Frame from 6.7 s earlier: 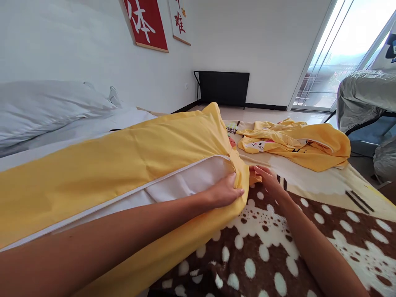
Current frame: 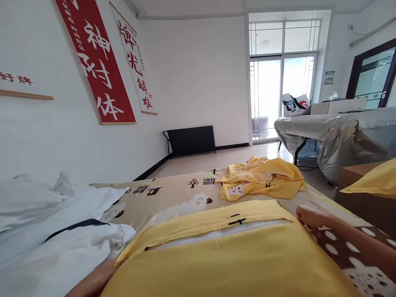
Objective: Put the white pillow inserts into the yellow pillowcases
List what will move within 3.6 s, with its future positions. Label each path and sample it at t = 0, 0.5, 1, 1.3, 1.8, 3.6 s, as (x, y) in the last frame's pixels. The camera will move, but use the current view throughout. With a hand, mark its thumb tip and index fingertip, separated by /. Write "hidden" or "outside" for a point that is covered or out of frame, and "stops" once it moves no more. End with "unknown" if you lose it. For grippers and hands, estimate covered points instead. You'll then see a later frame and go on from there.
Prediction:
pillow in yellow pillowcase: (223, 256) (204, 242) (206, 233) (208, 235) (212, 232) (213, 235)
right hand: (296, 213)/(301, 216) (253, 224)/(246, 211) (275, 216)/(261, 209) (280, 208)/(273, 208) (287, 204)/(277, 193) (280, 205)/(266, 192)

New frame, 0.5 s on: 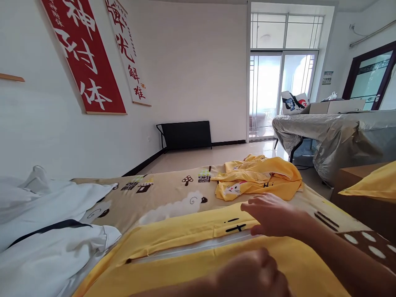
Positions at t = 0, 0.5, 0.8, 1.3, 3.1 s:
pillow in yellow pillowcase: (198, 254) (201, 243) (202, 245) (207, 242) (208, 244)
left hand: (284, 290)/(275, 295) (305, 268)/(298, 275) (299, 257)/(288, 233) (299, 263)/(277, 246) (272, 217)/(276, 210)
right hand: (254, 232)/(246, 217) (276, 221)/(261, 213) (282, 213)/(274, 212) (291, 209)/(279, 197) (283, 209)/(267, 195)

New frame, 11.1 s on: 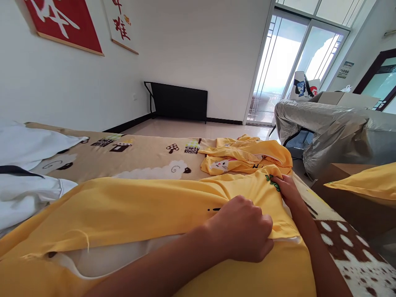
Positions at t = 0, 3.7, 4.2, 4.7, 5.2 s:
pillow in yellow pillowcase: (158, 231) (63, 243) (34, 239) (133, 207) (106, 210)
right hand: (268, 180)/(271, 179) (281, 130)/(278, 137) (316, 145)/(302, 141) (257, 185)/(250, 196) (252, 193)/(247, 203)

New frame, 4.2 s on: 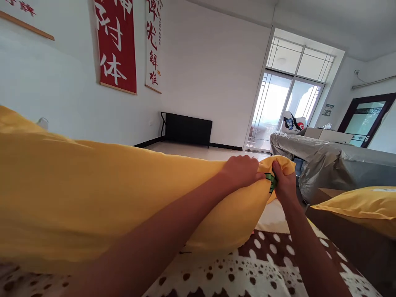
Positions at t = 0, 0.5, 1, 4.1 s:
pillow in yellow pillowcase: (130, 202) (170, 196) (168, 188) (164, 197)
left hand: (264, 176)/(251, 169) (250, 148)/(239, 149) (241, 110)/(224, 117) (206, 221)/(217, 216)
right hand: (275, 164)/(271, 162) (248, 195)/(243, 206) (244, 202)/(240, 212) (232, 216)/(236, 219)

